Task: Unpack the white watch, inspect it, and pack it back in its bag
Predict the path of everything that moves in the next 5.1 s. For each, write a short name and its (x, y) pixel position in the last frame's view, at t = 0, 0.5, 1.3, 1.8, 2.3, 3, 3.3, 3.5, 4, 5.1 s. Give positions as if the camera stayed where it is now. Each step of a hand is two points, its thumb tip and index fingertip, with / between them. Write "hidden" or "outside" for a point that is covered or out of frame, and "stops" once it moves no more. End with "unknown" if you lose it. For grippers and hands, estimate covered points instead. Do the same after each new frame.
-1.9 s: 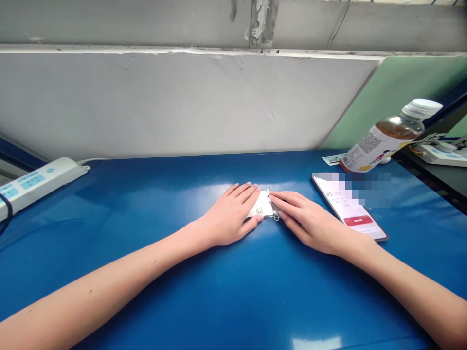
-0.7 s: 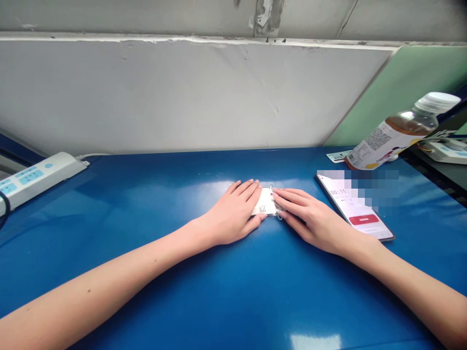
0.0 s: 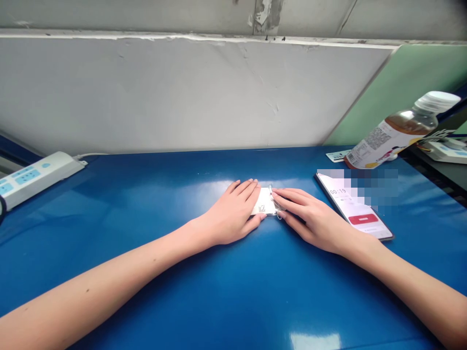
clear plastic bag with white label: (262, 202) (262, 202) (263, 203) (262, 202) (264, 201) (266, 205) (266, 206) (265, 206) (265, 206) (275, 208)
left hand: (266, 216)/(262, 190) (266, 216)/(263, 190) (266, 216)/(264, 190) (265, 215)/(265, 191) (266, 216)/(267, 191) (269, 220)/(271, 195) (269, 220)/(271, 196) (270, 221)/(273, 196) (268, 221)/(270, 196) (269, 218)/(276, 196)
right hand: (282, 215)/(267, 199) (282, 215)/(267, 200) (282, 215)/(267, 198) (278, 215)/(268, 201) (285, 206)/(272, 196) (286, 209)/(274, 201) (287, 209)/(271, 204) (291, 213)/(270, 204) (299, 222)/(270, 202) (294, 202)/(283, 199)

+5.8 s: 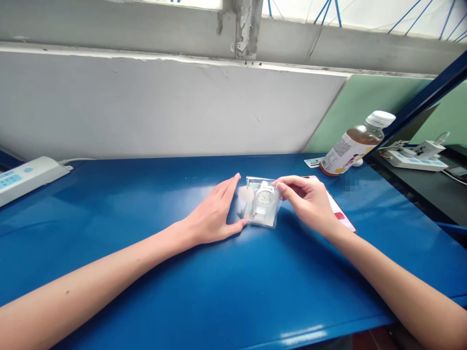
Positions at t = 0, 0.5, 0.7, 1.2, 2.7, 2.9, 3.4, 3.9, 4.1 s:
white wristwatch: (263, 199) (253, 202) stops
clear plastic bag with white label: (261, 204) (256, 212) stops
left hand: (246, 221)/(244, 176) (248, 234)/(250, 191) (250, 232)/(248, 191) (251, 232)/(246, 191) (246, 233)/(248, 192) stops
right hand: (277, 184)/(273, 188) (265, 202)/(259, 184) (262, 209)/(258, 187) (261, 228)/(257, 188) (261, 229)/(255, 189) unknown

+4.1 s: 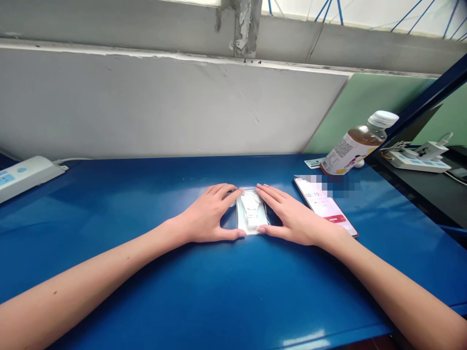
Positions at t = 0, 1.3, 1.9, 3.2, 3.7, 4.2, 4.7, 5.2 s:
clear plastic bag with white label: (252, 212) (243, 207) (244, 207) (249, 206) stops
left hand: (243, 234)/(244, 193) (242, 220)/(242, 191) (243, 222)/(241, 191) (244, 226)/(240, 192) (243, 227)/(238, 193) (241, 219)/(241, 192) (239, 215)/(243, 190) (241, 220)/(241, 190)
right hand: (259, 232)/(255, 190) (261, 216)/(254, 198) (263, 221)/(257, 191) (270, 219)/(262, 187) (270, 221)/(263, 186) (271, 221)/(262, 189) (271, 200)/(263, 195) (271, 199)/(262, 185)

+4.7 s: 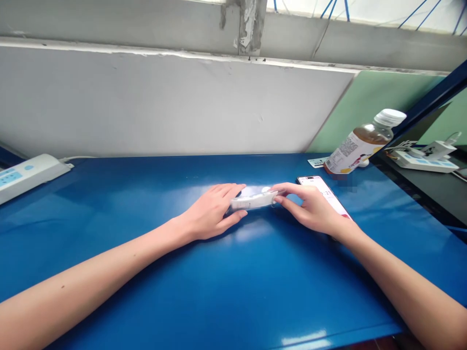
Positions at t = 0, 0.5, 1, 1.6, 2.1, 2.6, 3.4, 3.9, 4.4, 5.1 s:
left hand: (243, 214)/(246, 189) (244, 219)/(245, 189) (247, 221)/(244, 193) (245, 218)/(249, 193) (246, 219)/(248, 196) stops
right hand: (276, 199)/(267, 194) (275, 197)/(266, 184) (274, 221)/(266, 185) (273, 222)/(267, 186) (274, 220)/(268, 186) (272, 220)/(267, 186) (323, 182)/(312, 172) (277, 198)/(271, 183) (266, 205)/(270, 187) (270, 202)/(264, 193)

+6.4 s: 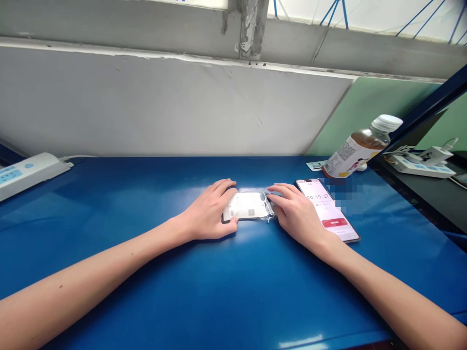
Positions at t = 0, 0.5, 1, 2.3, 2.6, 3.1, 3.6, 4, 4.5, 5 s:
right hand: (277, 201)/(264, 200) (264, 209)/(260, 197) (263, 214)/(257, 208) (263, 212)/(258, 209) (264, 212)/(258, 208) (272, 208)/(263, 202) (266, 216)/(261, 205) (269, 216)/(261, 202) (269, 215)/(263, 202) (272, 211)/(267, 201)

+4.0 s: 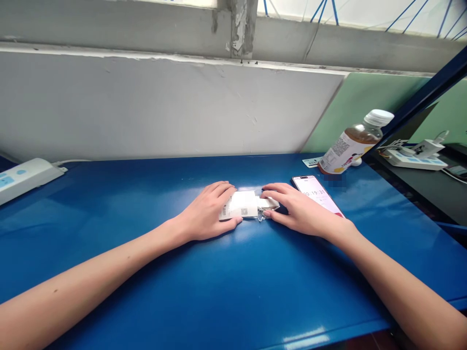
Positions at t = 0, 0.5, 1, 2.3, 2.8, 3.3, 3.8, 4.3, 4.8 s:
white wristwatch: (268, 203) (267, 203) (265, 201) (259, 191) (264, 202) (268, 193) (246, 167) (247, 169) (247, 172)
clear plastic bag with white label: (241, 205) (241, 205) (240, 204) (240, 206) (233, 200) stops
left hand: (239, 219)/(239, 195) (239, 220)/(240, 195) (239, 219)/(238, 195) (234, 199)/(238, 186) (249, 219)/(262, 204) (255, 208)/(261, 229) (258, 189)/(264, 220) (262, 194)/(267, 211) (256, 198)/(270, 214)
right hand: (265, 213)/(258, 200) (265, 213)/(259, 200) (268, 209)/(263, 199) (269, 202)/(263, 188) (267, 214)/(255, 198) (255, 201)/(251, 202) (232, 149)/(214, 159) (236, 145)/(217, 165) (235, 151)/(216, 170)

